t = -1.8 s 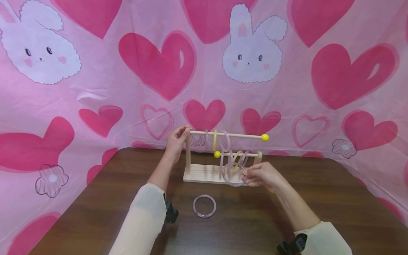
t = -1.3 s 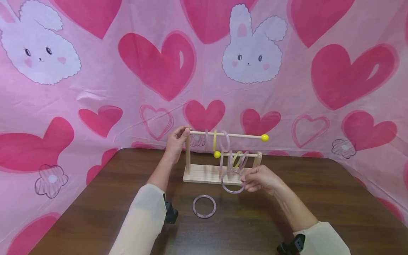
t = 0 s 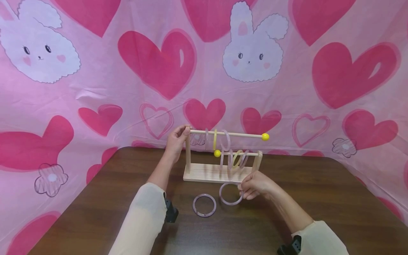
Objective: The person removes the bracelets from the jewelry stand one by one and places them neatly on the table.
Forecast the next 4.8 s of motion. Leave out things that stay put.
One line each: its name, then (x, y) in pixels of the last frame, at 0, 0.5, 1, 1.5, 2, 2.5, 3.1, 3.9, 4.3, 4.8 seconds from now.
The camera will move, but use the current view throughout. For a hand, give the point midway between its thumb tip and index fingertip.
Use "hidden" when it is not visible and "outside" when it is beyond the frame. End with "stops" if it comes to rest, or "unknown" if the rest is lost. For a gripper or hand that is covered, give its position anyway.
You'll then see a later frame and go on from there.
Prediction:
translucent mauve bangle: (231, 194) (231, 200) (231, 204) stops
right hand: (240, 191) (240, 196) (239, 201) (241, 203) (240, 203) (240, 202) (236, 186) (231, 153) (231, 146) (228, 145)

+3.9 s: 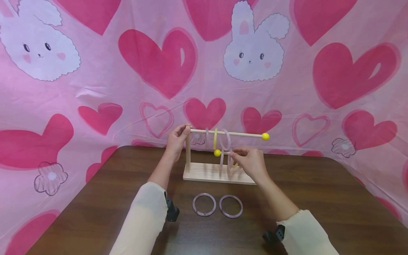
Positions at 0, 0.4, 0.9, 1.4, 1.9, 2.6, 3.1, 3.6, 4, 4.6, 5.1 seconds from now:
pale lilac bangle: (225, 139) (225, 139) (225, 139) (226, 139) (226, 139) (227, 137) (229, 136) (232, 136) (234, 136) (238, 136) (243, 136)
right hand: (231, 153) (231, 146) (228, 144) (228, 143) (229, 143) (230, 142) (232, 141) (235, 142) (238, 142) (241, 143) (245, 143)

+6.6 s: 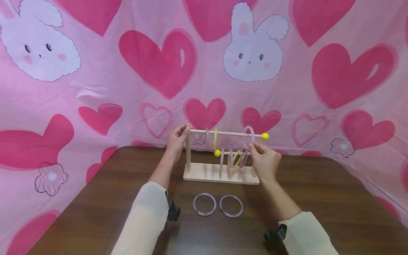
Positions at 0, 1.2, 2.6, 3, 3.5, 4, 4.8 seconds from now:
pale lilac bangle: (249, 137) (254, 137) (262, 137) (266, 136) (272, 136) stops
right hand: (252, 143) (258, 144) (266, 143) (270, 143) (276, 142) (282, 139) (282, 139)

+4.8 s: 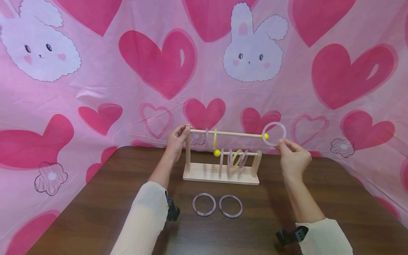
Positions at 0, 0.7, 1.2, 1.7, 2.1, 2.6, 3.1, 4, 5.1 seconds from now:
pale lilac bangle: (274, 134) (268, 138) (261, 142) (258, 148) (256, 152) (255, 159) (255, 169) (255, 187) (255, 204)
right hand: (282, 139) (277, 143) (272, 146) (269, 150) (267, 154) (265, 160) (263, 168) (263, 184) (262, 198)

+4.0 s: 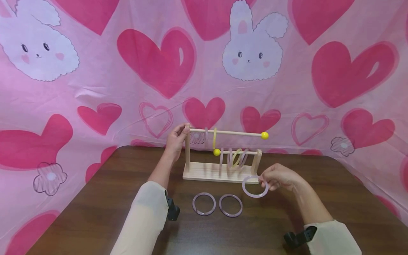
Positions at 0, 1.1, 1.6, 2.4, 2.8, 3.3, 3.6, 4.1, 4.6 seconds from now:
pale lilac bangle: (255, 186) (255, 203) stops
right hand: (263, 183) (262, 197) (262, 199) (263, 200) (260, 186) (257, 180) (255, 172) (253, 164) (249, 160)

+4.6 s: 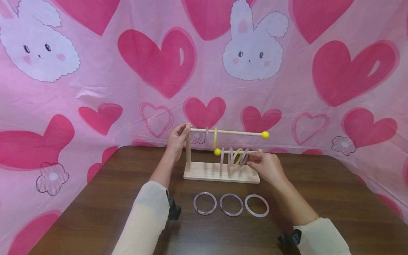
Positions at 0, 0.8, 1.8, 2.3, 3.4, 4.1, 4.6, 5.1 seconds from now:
right hand: (250, 160) (243, 158) (232, 154) (225, 148) (213, 143) (215, 141) (216, 139) (219, 138)

